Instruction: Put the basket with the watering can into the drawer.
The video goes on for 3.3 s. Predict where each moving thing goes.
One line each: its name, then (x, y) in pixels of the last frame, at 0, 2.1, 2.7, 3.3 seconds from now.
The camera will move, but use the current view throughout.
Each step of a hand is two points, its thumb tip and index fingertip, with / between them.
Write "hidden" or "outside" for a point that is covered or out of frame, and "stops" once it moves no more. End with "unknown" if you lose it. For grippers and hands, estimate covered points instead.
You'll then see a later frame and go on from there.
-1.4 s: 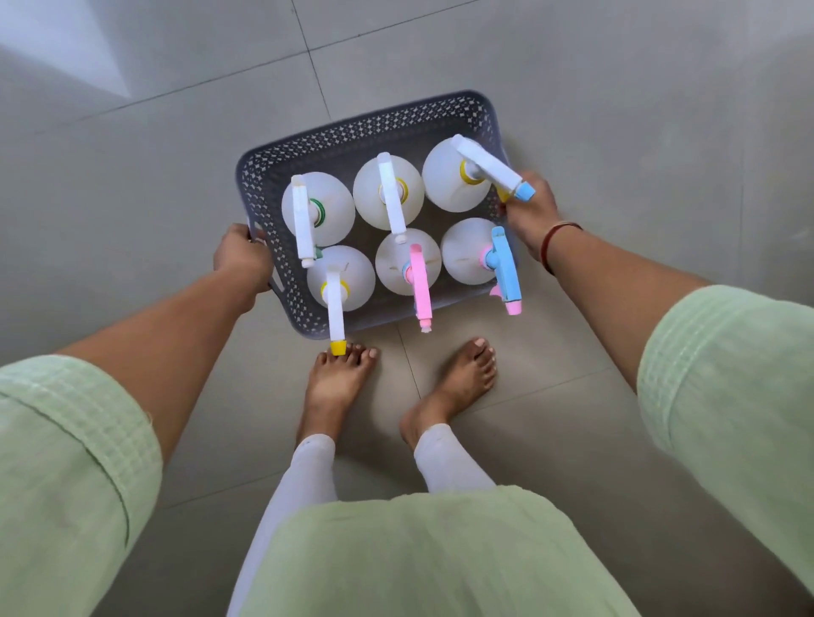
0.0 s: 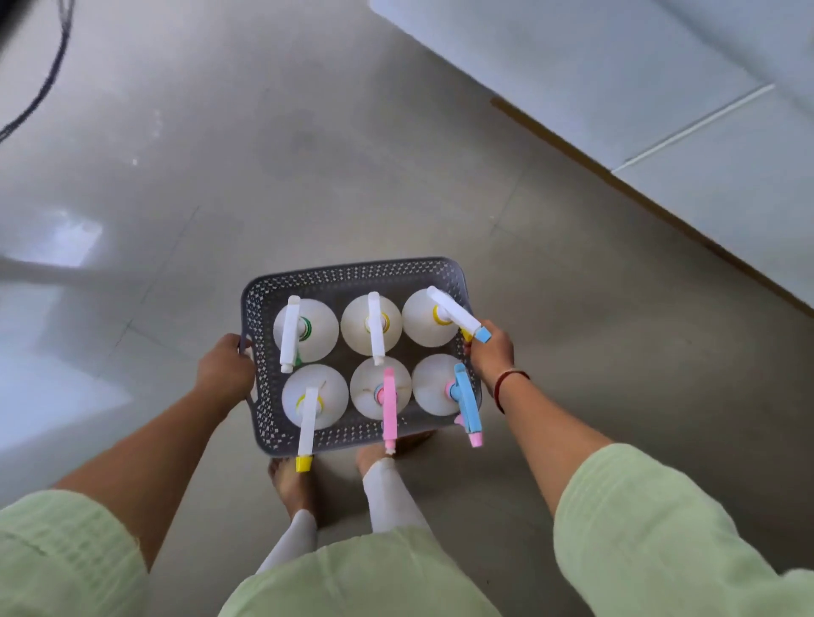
gray perforated basket of spray bottles: (360, 356) (629, 303) (617, 306) (622, 298)
white spray bottle with yellow nozzle: (313, 399) (612, 265) (607, 269) (667, 254)
left hand: (238, 358)/(246, 347) (656, 239)/(652, 241) (653, 247)/(659, 252) (671, 201)/(679, 190)
right hand: (475, 336)/(465, 333) (610, 376)/(616, 375) (580, 365)/(578, 371) (685, 366)/(695, 356)

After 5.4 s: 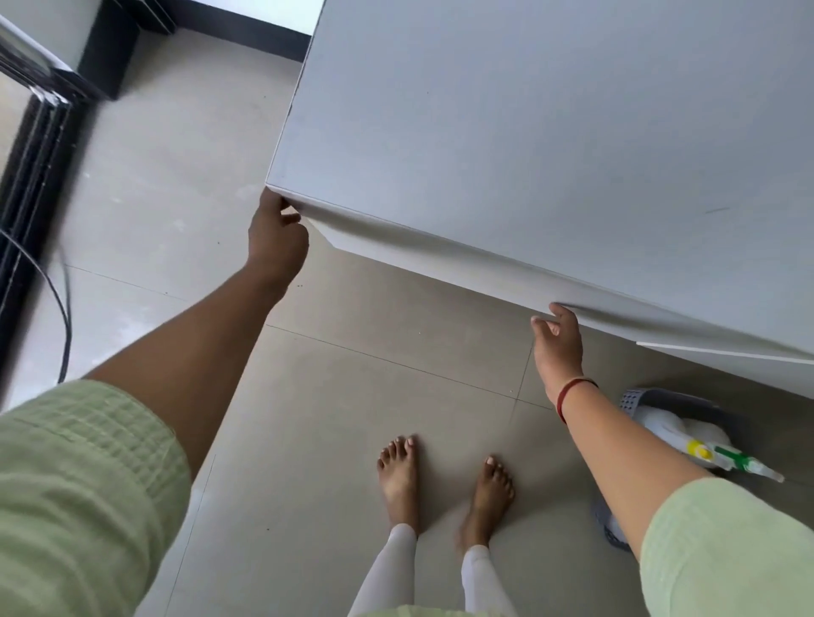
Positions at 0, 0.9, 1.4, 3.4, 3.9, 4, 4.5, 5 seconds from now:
gray perforated basket of spray bottles: (661, 452) (661, 452) (661, 452) hidden (656, 485) (672, 492) (810, 600) outside
white drawer: (471, 271) (506, 327) (495, 384) (501, 412) stops
white spray bottle with yellow nozzle: hidden hidden hidden hidden (680, 461) (695, 470) outside outside
left hand: (403, 423)/(403, 405) (398, 369)/(396, 355) (293, 316)/(262, 329) unknown
right hand: (537, 317)/(550, 304) (656, 482)/(646, 467) (715, 491)/(674, 492) unknown

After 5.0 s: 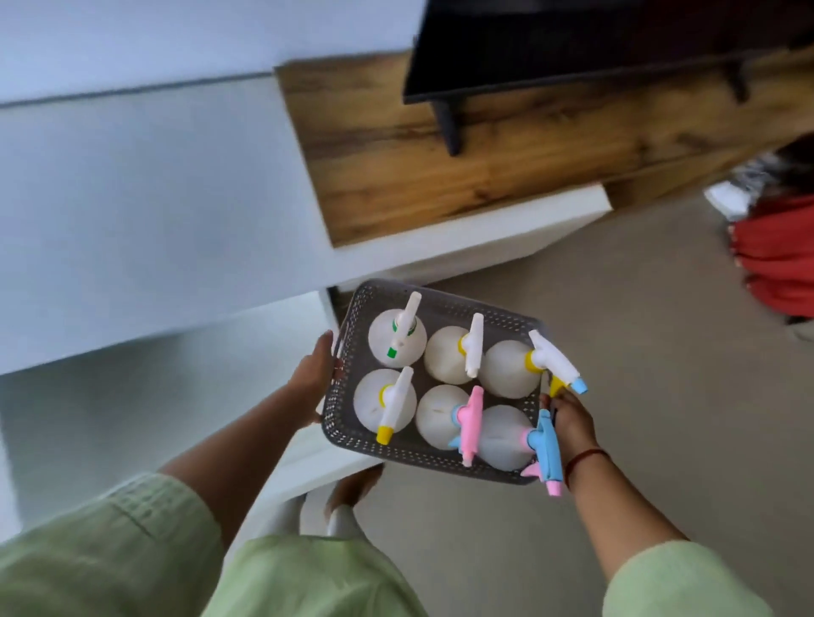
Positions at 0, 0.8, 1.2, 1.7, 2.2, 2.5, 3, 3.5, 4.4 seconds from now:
gray perforated basket of spray bottles: (439, 382) (116, 416) (127, 411) (147, 384) (144, 378) (148, 381) (140, 410) stops
white spray bottle with yellow nozzle: (385, 401) (134, 464) (150, 464) (167, 421) (168, 411) (179, 419) (170, 447) (172, 444) (153, 447)
left hand: (327, 335)/(350, 368) (19, 433)/(71, 451) (57, 441)/(97, 460) (98, 397)/(133, 414) (108, 406)/(133, 417) (119, 411)/(137, 422) (112, 424)/(114, 437) (145, 499)/(128, 477) (131, 454)/(117, 454)
right hand: (547, 400)/(542, 404) (316, 377)/(304, 373) (300, 379)/(292, 371) (294, 357)/(290, 352) (287, 355)/(277, 354) (288, 358)/(282, 353) (304, 343)/(315, 338) (314, 392)/(321, 375) (311, 385)/(312, 369)

